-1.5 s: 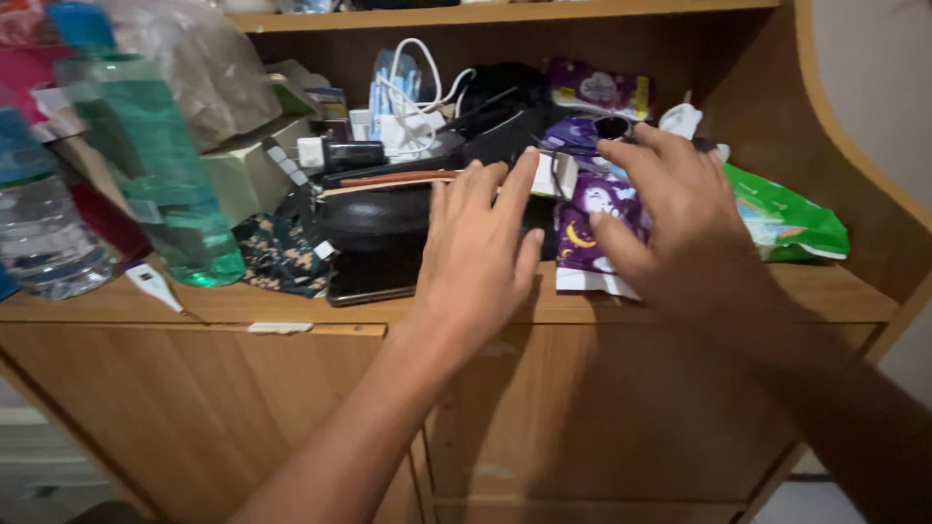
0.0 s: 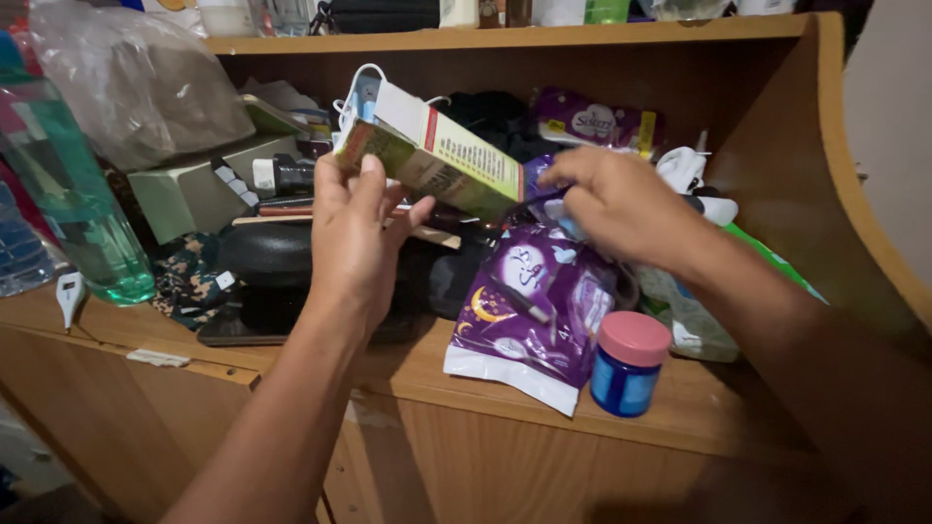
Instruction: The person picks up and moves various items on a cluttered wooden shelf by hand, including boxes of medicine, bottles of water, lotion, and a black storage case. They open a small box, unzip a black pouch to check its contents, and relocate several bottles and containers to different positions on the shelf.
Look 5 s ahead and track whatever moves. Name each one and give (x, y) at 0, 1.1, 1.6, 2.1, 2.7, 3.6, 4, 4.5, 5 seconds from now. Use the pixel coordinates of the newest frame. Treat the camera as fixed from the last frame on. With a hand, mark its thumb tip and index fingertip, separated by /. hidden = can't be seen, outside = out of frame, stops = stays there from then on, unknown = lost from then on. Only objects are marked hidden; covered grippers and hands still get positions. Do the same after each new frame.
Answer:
green and white medicine box: (430, 157) (346, 275) (414, 288) (530, 250) (736, 254) (775, 308) (826, 306) (744, 325) (714, 300)
small blue jar with pink lid: (628, 364) (628, 364) (628, 364) (628, 364) (628, 364) (641, 337) (590, 308) (530, 274) (469, 347)
left hand: (372, 159)/(375, 151) (335, 200)/(358, 199) (413, 199)/(447, 196) (495, 168)/(531, 177) (619, 214)/(605, 198) (677, 390)/(657, 271) (723, 401)/(704, 303) (550, 320)/(526, 258) (504, 375)/(513, 337)
right hand: (576, 195)/(548, 185) (311, 291)/(326, 182) (406, 253)/(443, 191) (495, 184)/(527, 153) (709, 202)/(727, 163) (719, 267)/(745, 252) (782, 253)/(809, 145) (720, 287)/(742, 224) (694, 258)/(702, 180)

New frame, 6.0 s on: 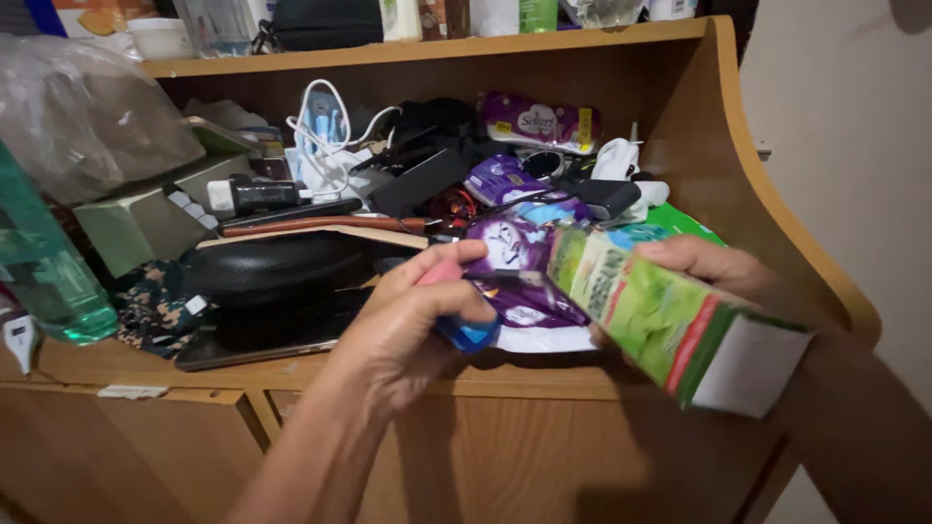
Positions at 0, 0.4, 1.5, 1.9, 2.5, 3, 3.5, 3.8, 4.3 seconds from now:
green and white medicine box: (673, 323) (701, 305) (781, 248) (728, 280) (577, 299) (484, 331) (467, 325) (483, 302) (331, 351)
small blue jar with pink lid: (457, 306) (475, 292) (469, 285) stops
purple plastic packet with white edge: (527, 284) (568, 287) (661, 232) stops
black zippered pouch: (406, 272) (406, 272) (406, 272) (453, 266) (433, 243) (427, 216) (264, 178) (279, 264) (332, 348)
left hand: (486, 310)/(488, 251) (513, 306)/(493, 249) (433, 270)/(416, 246) (435, 292)/(429, 252) (398, 248)/(393, 228) (368, 251)/(372, 233) (187, 255)/(200, 263) (115, 284)/(125, 308) (173, 329)/(204, 348)
right hand: (648, 248)/(601, 290) (714, 238)/(652, 250) (826, 192)/(760, 189) (726, 236)/(707, 241) (569, 309)/(552, 247) (506, 364)/(462, 324) (495, 367)/(446, 313) (463, 298)/(441, 235) (288, 331)/(305, 255)

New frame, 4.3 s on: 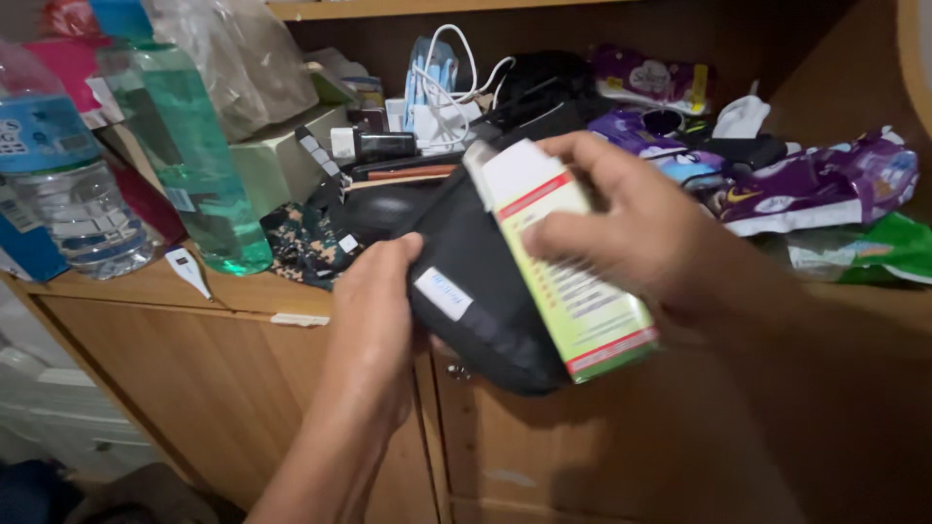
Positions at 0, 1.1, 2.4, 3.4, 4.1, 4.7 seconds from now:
green and white medicine box: (561, 262) outside outside outside hidden hidden
black zippered pouch: (481, 284) outside outside outside outside outside
left hand: (403, 242)/(424, 262) (894, 262)/(888, 255) outside outside outside outside
right hand: (536, 239)/(525, 177) outside outside outside unknown

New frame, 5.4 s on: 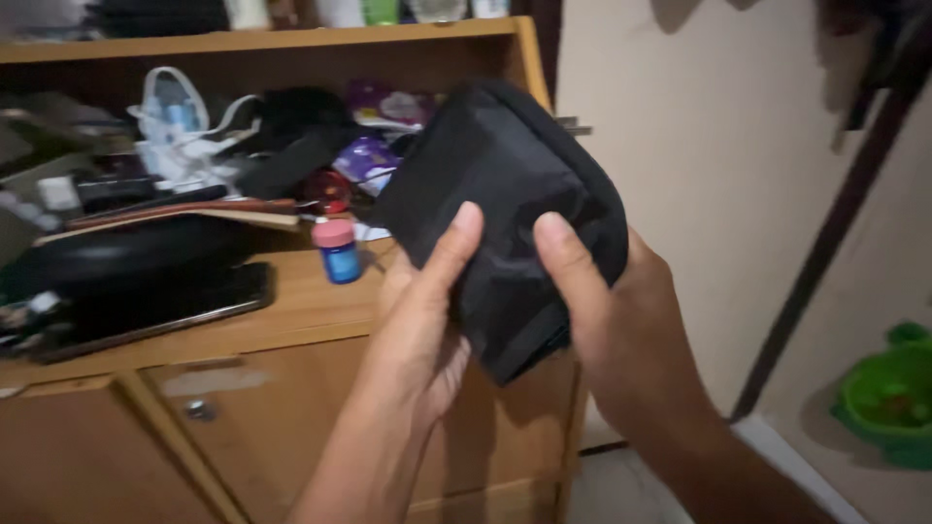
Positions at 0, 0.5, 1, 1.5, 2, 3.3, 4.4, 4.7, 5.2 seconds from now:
black zippered pouch: (502, 218) (126, 308) (73, 362) (198, 370) (213, 379) (134, 433) outside outside outside
left hand: (476, 215)/(456, 182) (149, 294)/(149, 273) (133, 299)/(166, 270) (246, 344)/(199, 275) (169, 360)/(263, 324) (145, 362)/(263, 338) outside/(42, 445) outside outside
right hand: (538, 242)/(528, 218) (297, 389)/(323, 407) (295, 295)/(316, 322) (403, 215)/(421, 244) (316, 304)/(310, 288) (265, 353)/(272, 332) (48, 336)/(35, 341) outside outside

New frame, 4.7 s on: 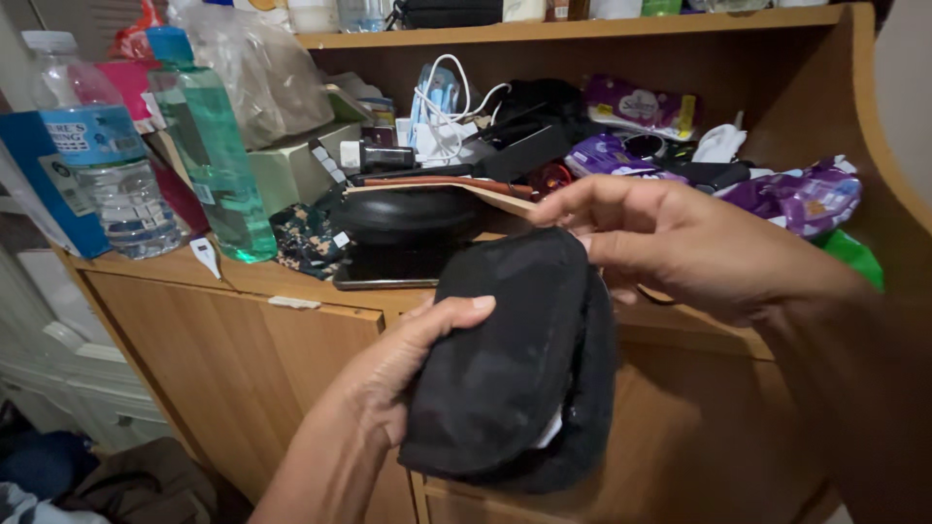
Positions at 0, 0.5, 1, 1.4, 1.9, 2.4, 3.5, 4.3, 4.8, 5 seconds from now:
small blue jar with pink lid: (592, 232) (592, 232) (592, 232) (592, 232) (621, 238) (626, 226) stops
black zippered pouch: (513, 361) (484, 325) (427, 221) (488, 226) (579, 281) (553, 259) (541, 261) stops
black smartphone: (393, 268) (393, 268) (393, 268) (393, 268) (393, 268) (385, 284) (392, 276) (260, 298) (229, 226) (174, 218)
left hand: (481, 306)/(497, 292) (451, 272)/(474, 271) (385, 188)/(426, 195) (442, 196)/(460, 201) (533, 236)/(505, 216) (504, 228)/(468, 224) (332, 280)/(314, 261) (140, 330)/(121, 305) (108, 242)/(83, 215) (68, 238)/(24, 212)
right hand: (568, 248)/(544, 237) (549, 198)/(543, 200) (474, 271)/(469, 270) (577, 221)/(583, 173) (612, 221)/(614, 197) (552, 270)/(560, 233) (526, 271)/(544, 231) (397, 274)/(383, 240) (352, 242)/(347, 211) (355, 249)/(345, 213)

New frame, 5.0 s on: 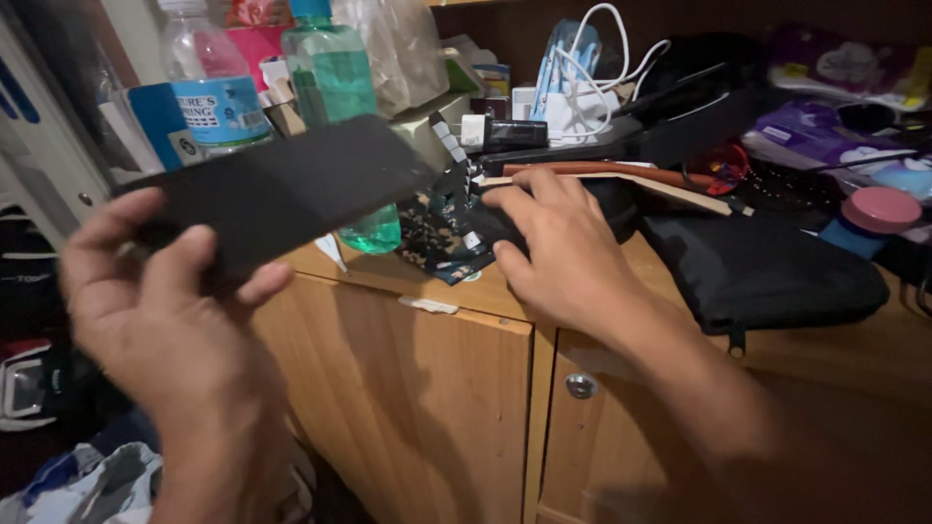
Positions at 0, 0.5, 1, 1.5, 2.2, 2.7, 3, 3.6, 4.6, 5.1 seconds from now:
black smartphone: (277, 196) (135, 236) (101, 229) (168, 209) (171, 215) (123, 203) (134, 186) (132, 191) (133, 198) (198, 194)
left hand: (191, 231)/(141, 198) (111, 289)/(50, 267) (97, 264)/(74, 244) (153, 235)/(137, 233) (174, 231)/(125, 222) (109, 228)/(55, 232) (114, 202)/(58, 206) (103, 202)/(61, 200) (101, 216)/(73, 223) (227, 203)/(161, 188)
right hand: (502, 246)/(491, 199) (485, 199)/(466, 164) (455, 199)/(431, 172) (457, 202)/(437, 177) (352, 217)/(328, 181) (253, 257)/(223, 231) (214, 255)/(202, 234) (238, 221)/(250, 203) (214, 190)/(220, 173) (224, 202)/(188, 167)

